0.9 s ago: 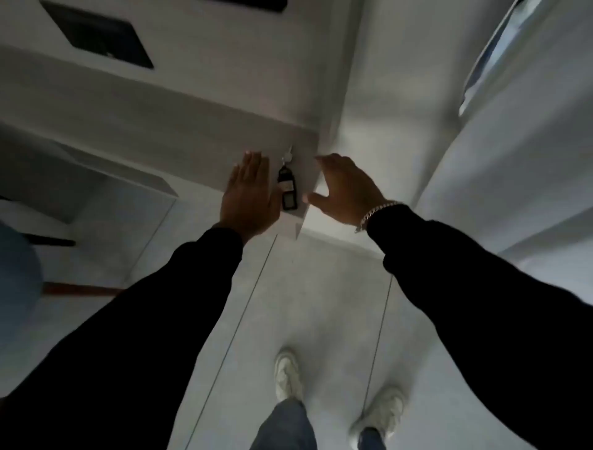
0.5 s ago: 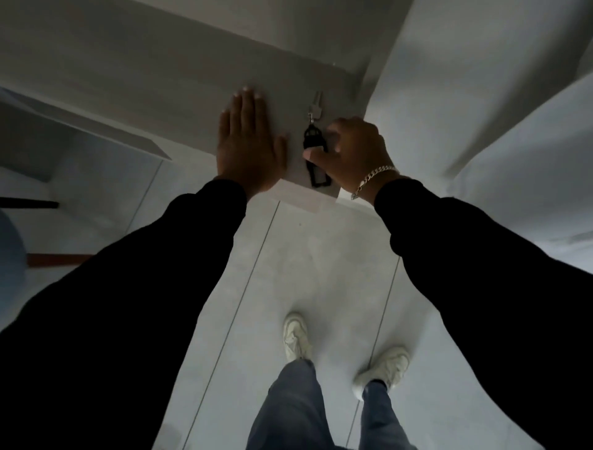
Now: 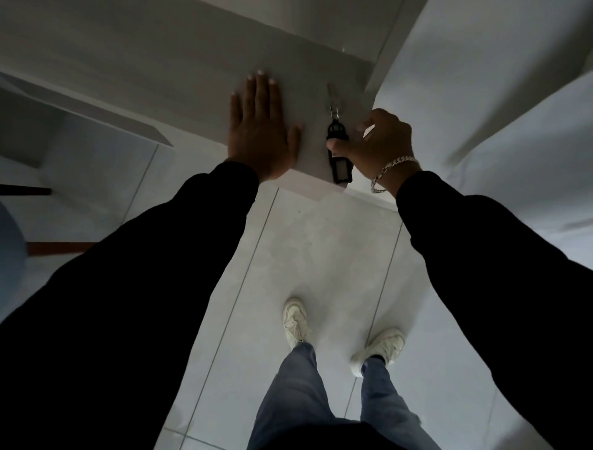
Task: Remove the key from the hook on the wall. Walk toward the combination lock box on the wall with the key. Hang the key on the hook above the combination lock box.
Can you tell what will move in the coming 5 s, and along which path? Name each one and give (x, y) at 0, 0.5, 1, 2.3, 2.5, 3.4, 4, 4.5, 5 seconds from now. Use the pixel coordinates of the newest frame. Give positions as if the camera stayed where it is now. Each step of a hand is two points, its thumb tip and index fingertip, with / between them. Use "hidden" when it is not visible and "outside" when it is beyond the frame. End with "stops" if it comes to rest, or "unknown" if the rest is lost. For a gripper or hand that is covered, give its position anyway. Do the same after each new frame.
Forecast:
key with black numbered fob: (338, 147) (353, 159) (480, 206) outside hidden hidden hidden hidden hidden
left hand: (297, 124)/(268, 82) (316, 158)/(298, 111) (415, 170)/(415, 108) outside unknown
right hand: (331, 140)/(358, 132) (359, 150)/(361, 165) (487, 198)/(491, 199) outside unknown

